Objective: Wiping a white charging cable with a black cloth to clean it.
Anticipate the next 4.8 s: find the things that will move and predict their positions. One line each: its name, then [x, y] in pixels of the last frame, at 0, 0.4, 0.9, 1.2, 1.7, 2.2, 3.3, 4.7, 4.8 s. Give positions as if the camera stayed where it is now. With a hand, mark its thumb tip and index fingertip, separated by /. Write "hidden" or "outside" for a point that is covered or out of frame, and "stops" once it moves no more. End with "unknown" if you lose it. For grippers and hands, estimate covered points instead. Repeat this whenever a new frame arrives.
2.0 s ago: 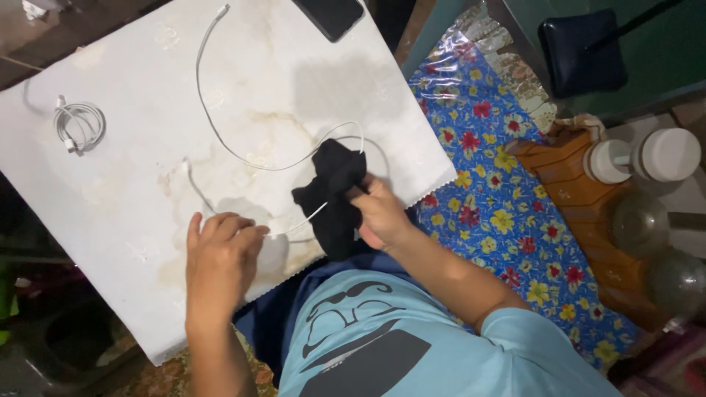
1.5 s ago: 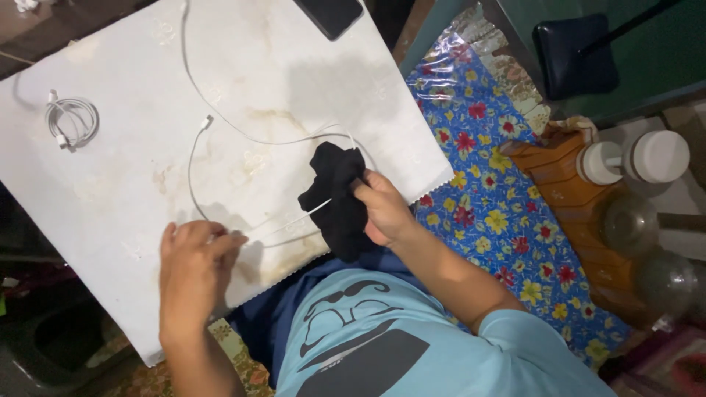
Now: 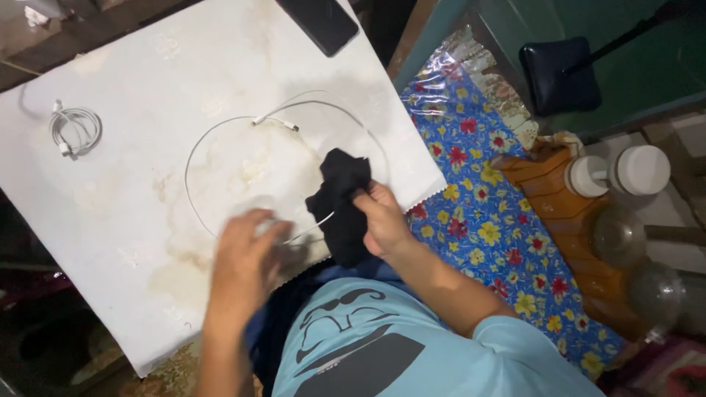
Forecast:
white charging cable: [320, 223] [317, 237] [264, 245] [211, 240] [152, 246] [126, 249] [119, 251] [105, 194] [107, 183]
black cloth: [342, 204] [332, 214] [400, 163] [392, 172] [323, 214] [342, 181] [308, 192] [319, 222] [325, 210]
left hand: [278, 254]/[286, 224] [307, 253]/[317, 232] [251, 257]/[249, 254] [220, 249]/[217, 220] [297, 261]/[306, 247] [290, 227]/[278, 206] [314, 224]/[299, 189] [250, 197]/[239, 199] [240, 187]/[230, 190]
right hand: [354, 189]/[345, 178] [340, 204]/[329, 196] [425, 153]/[418, 129] [417, 161]/[411, 143] [334, 203]/[326, 198] [346, 179]/[340, 162] [325, 203]/[310, 198] [355, 180]/[313, 189] [361, 194]/[333, 198]

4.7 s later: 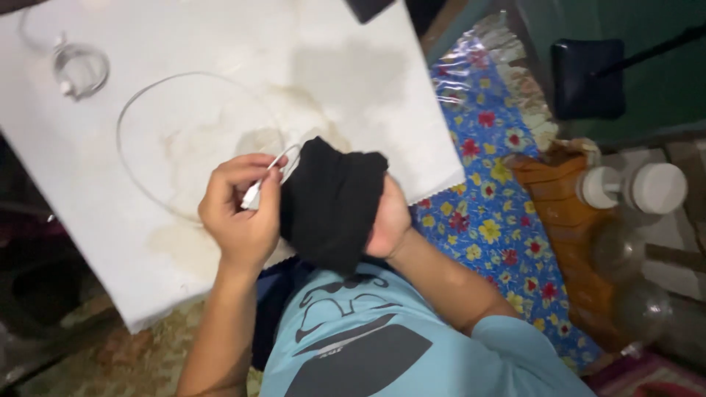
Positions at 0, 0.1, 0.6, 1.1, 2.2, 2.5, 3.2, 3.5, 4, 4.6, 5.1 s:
white charging cable: [119, 149] [122, 137] [91, 148] stops
black cloth: [333, 204] [344, 192] [358, 185] [340, 172] [334, 133] [335, 129] [351, 141] [356, 151] [338, 146] stops
left hand: [271, 170]/[260, 170] [261, 158]/[250, 160] [296, 202]/[240, 175] [308, 197]/[286, 164] [311, 183]/[305, 165] [309, 179]/[297, 152] [329, 192]/[291, 125] [341, 188]/[326, 159] [241, 183]/[227, 171] [243, 178]/[224, 154] [279, 181]/[261, 142]
right hand: [374, 164]/[331, 169] [383, 180]/[354, 180] [396, 176]/[365, 148] [377, 163]/[351, 137] [319, 208]/[322, 170] [335, 176]/[335, 158] [418, 111]/[385, 93] [365, 160]/[364, 132] [406, 120]/[405, 95] [422, 106]/[429, 92] [389, 114]/[391, 72]

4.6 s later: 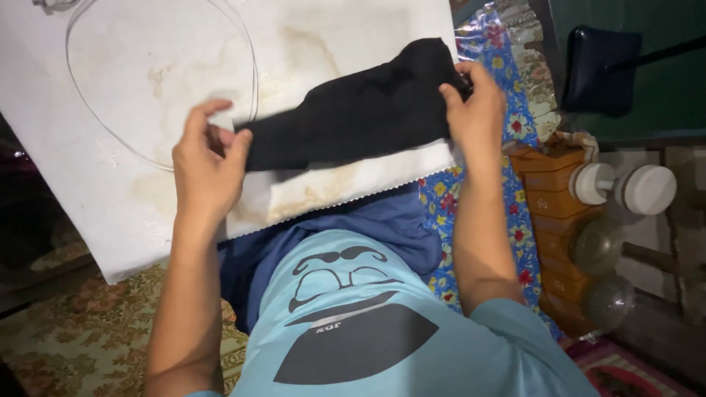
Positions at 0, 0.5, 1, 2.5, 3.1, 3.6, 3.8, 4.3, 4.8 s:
black cloth: [355, 114] [357, 118] [370, 124] [330, 109] [336, 114] [345, 112] [346, 113] [341, 116] [340, 114]
left hand: [246, 135]/[228, 105] [286, 144]/[272, 98] [331, 133]/[320, 115] [237, 94]/[213, 64] [251, 117]/[246, 104] [317, 121]/[299, 86] [337, 96]/[335, 77] [232, 110]/[238, 101] [247, 108]/[235, 70]
right hand: [446, 85]/[457, 71] [413, 88]/[426, 41] [436, 74]/[429, 60] [435, 80]/[442, 60] [398, 78]/[402, 67] [420, 47]/[428, 46] [423, 44]/[430, 43] [440, 97]/[433, 94] [436, 89]/[453, 67]

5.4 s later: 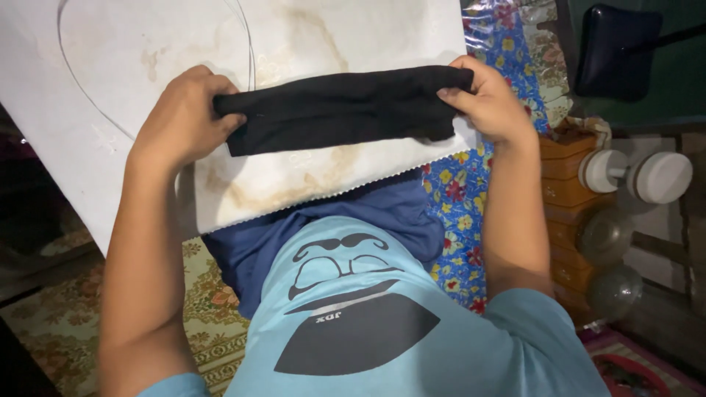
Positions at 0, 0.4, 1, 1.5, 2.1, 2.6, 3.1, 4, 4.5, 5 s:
white charging cable: [64, 55] [64, 55] [64, 55] [68, 79] [206, 137] [206, 137] [206, 137] [145, 150] [237, 206] outside
black cloth: [342, 108] [351, 114] [342, 126] [392, 145] [496, 94] [446, 70] [432, 56] [411, 122] [339, 122] [294, 133]
left hand: [238, 120]/[231, 100] [286, 104]/[281, 79] [347, 185]/[363, 155] [244, 50]/[239, 29] [515, 252]/[563, 188] [522, 288]/[551, 225] [468, 270]/[486, 234] outside outside [297, 161]/[293, 156]
right hand: [439, 94]/[446, 89] [405, 120]/[396, 100] [412, 123]/[351, 111] [426, 151]/[391, 128] [537, 116]/[488, 96] [477, 52]/[439, 49] [471, 44]/[427, 36] [463, 117]/[423, 100] [392, 89]/[330, 100] [302, 129]/[285, 114]

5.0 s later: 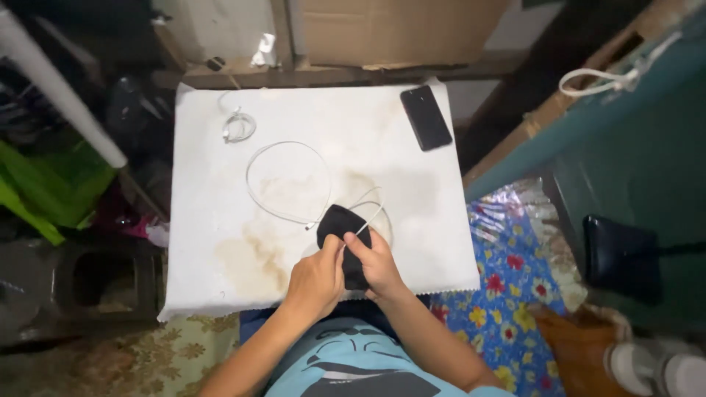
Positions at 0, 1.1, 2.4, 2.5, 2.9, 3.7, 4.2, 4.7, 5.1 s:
white charging cable: [276, 143] [250, 123] [352, 176] [334, 173] [309, 218] [256, 203] [207, 158] [206, 147] [211, 151]
black cloth: [343, 237] [361, 211] [490, 215] [497, 217] [408, 238] [439, 206] [377, 232] [371, 238] [368, 249]
left hand: [341, 252]/[339, 248] [322, 248]/[315, 252] [255, 222]/[267, 212] [243, 211]/[253, 204] [255, 177]/[270, 162] [269, 250]/[274, 241] [345, 256]/[344, 231] [324, 247]/[318, 244] [301, 231]/[304, 221]
right hand: [349, 234]/[340, 225] [374, 198]/[363, 194] [525, 204]/[500, 198] [529, 206]/[505, 199] [431, 223]/[409, 223] [461, 194]/[442, 191] [377, 234]/[380, 219] [371, 249]/[374, 225] [399, 235]/[367, 236]

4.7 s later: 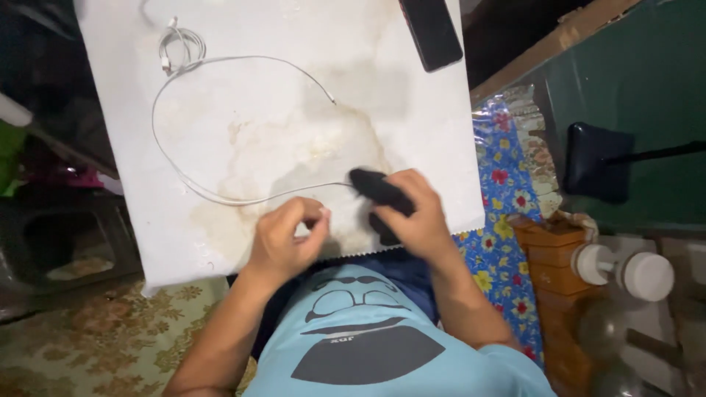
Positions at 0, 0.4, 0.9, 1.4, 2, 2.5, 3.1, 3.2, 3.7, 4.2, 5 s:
white charging cable: [156, 135] [160, 129] [188, 152] [219, 160] [228, 163] [228, 162] [224, 166] [223, 166] [234, 165] [267, 175] [323, 176]
black cloth: [381, 198] [373, 206] [360, 210] [359, 210] [360, 215] [367, 207] [357, 216] [358, 224] [372, 218] [390, 207] [374, 208]
left hand: [329, 219]/[323, 216] [296, 195]/[298, 180] [352, 228]/[345, 230] [348, 225]/[337, 234] [348, 231]/[344, 233] [355, 234]/[342, 244] [335, 240]/[328, 250] [338, 254]/[323, 263] [362, 245]/[364, 244] [342, 245]/[328, 249] [347, 242]/[347, 225]
right hand: [379, 210]/[385, 183] [410, 189]/[371, 190] [366, 201]/[355, 186] [364, 208]/[351, 192] [366, 214]/[354, 198] [383, 199]/[368, 184] [373, 247]/[353, 200] [380, 250]/[354, 206] [385, 207]/[366, 202] [406, 199]/[387, 187] [386, 200]/[370, 187]

